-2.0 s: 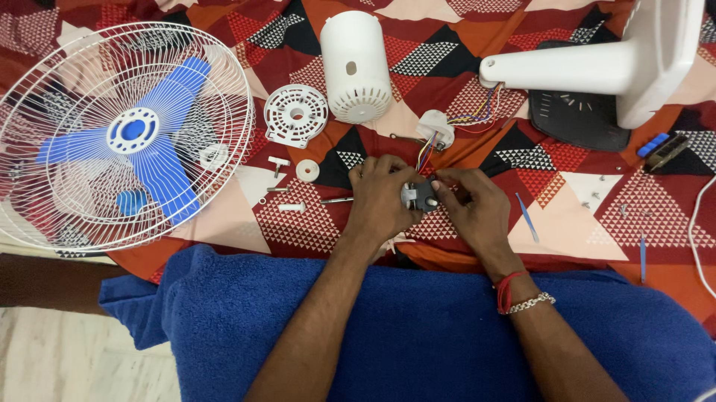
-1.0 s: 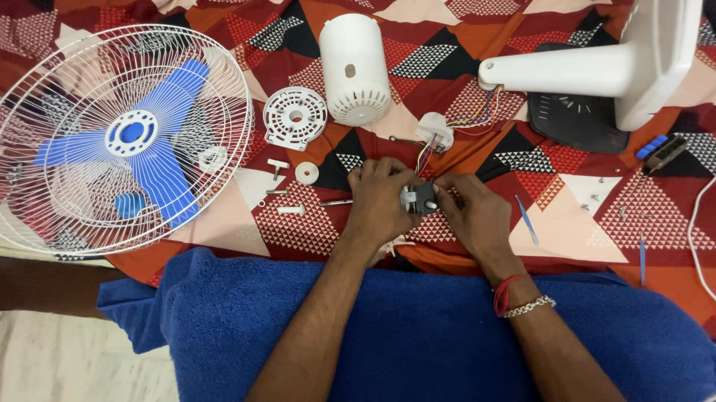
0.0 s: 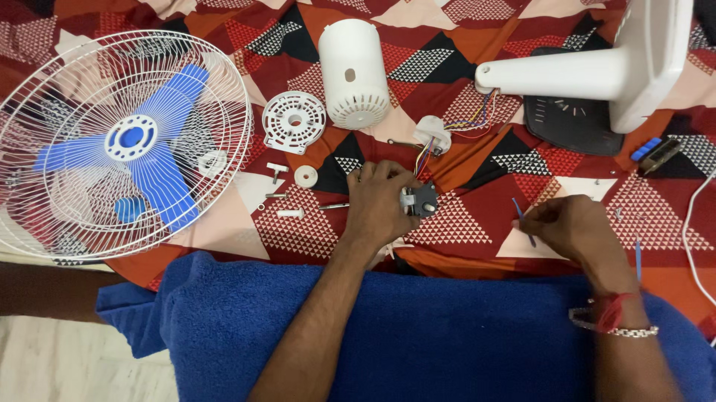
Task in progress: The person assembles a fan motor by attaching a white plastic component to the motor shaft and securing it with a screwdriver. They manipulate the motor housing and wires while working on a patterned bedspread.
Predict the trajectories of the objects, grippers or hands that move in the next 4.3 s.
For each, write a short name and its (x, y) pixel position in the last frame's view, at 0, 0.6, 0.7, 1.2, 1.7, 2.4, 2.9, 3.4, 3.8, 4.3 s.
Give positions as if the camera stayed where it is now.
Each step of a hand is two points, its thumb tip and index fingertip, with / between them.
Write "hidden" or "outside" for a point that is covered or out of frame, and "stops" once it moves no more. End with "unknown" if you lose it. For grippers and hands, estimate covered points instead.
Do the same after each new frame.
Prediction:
blue tweezers: (524, 222) (508, 212) (505, 210) (490, 200) (465, 196) (454, 194) (453, 196) (456, 194) (458, 192) (461, 189)
right hand: (517, 224)/(531, 227) (529, 171)/(536, 151) (531, 166)/(527, 162) (502, 198)/(502, 184) (462, 199)/(458, 190) (451, 193)/(461, 203) (448, 198)/(449, 192) (494, 176)/(491, 175) (485, 182)/(497, 162) (461, 190)/(454, 176)

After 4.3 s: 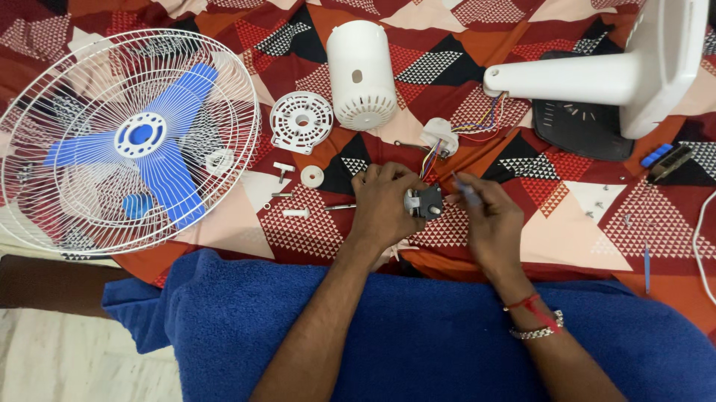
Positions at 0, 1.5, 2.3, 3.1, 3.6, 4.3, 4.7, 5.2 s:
blue tweezers: (467, 192) hidden (453, 198) (456, 195) stops
right hand: (466, 192)/(460, 179) (476, 188)/(475, 180) (451, 209)/(450, 197) (449, 204)/(441, 171) (447, 197)/(469, 162) (450, 186)/(451, 170) (455, 186)/(458, 172) (457, 194)/(455, 168)

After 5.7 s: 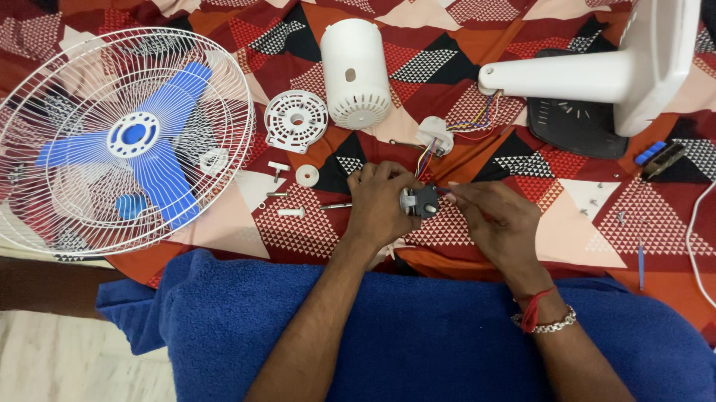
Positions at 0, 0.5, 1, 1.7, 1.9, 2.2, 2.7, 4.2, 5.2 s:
right hand: (453, 198)/(453, 186) (446, 192)/(454, 181) (451, 192)/(453, 182) (462, 192)/(458, 181) (461, 187)/(460, 179) (456, 178)/(465, 178) (455, 192)/(452, 179) (474, 173)/(477, 173) (450, 184)/(456, 184)

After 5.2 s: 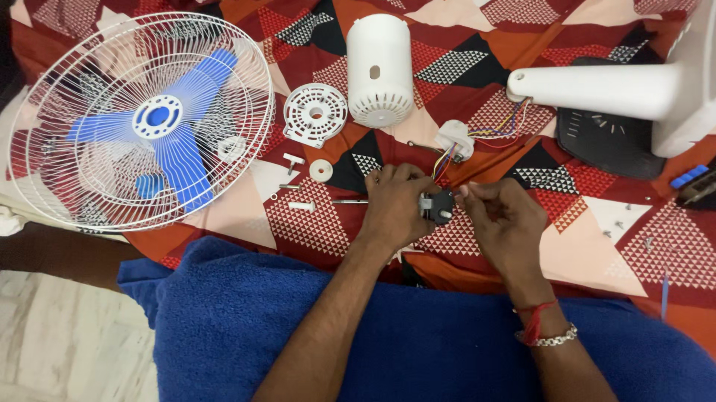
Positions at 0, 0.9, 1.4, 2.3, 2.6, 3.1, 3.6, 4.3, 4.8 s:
right hand: (466, 191)/(472, 192) (465, 206)/(488, 210) (473, 202)/(486, 202) (476, 204)/(477, 195) (475, 201)/(479, 191) (474, 201)/(485, 195) (479, 197)/(480, 189) (467, 193)/(473, 186) (468, 195)/(478, 191)

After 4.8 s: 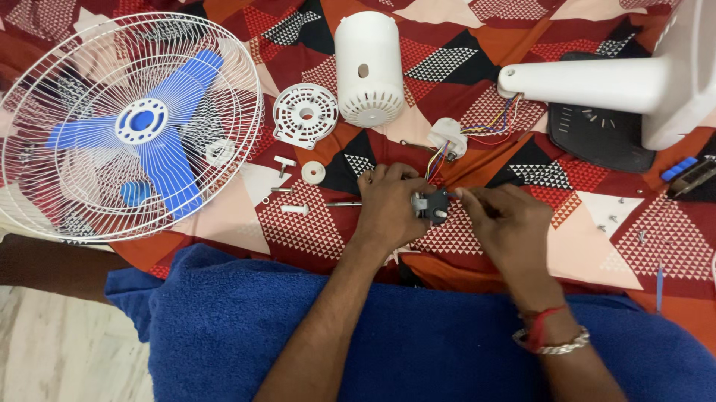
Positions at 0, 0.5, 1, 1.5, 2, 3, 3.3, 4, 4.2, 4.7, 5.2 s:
right hand: (461, 194)/(471, 189) (457, 201)/(460, 191) (461, 196)/(461, 174) (466, 196)/(468, 181) (463, 202)/(464, 193) (472, 193)/(471, 185) (478, 196)/(471, 178) (470, 197)/(472, 187) (471, 210)/(463, 197) (454, 205)/(451, 192) (452, 198)/(453, 193)

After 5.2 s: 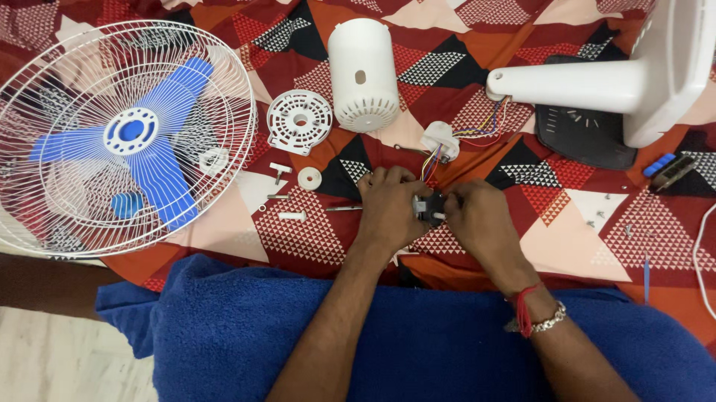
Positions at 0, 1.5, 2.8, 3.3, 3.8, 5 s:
right hand: (448, 196)/(449, 191) (454, 192)/(464, 201) (450, 200)/(460, 198) (451, 195)/(456, 198) (452, 196)/(461, 207) (452, 198)/(451, 208)

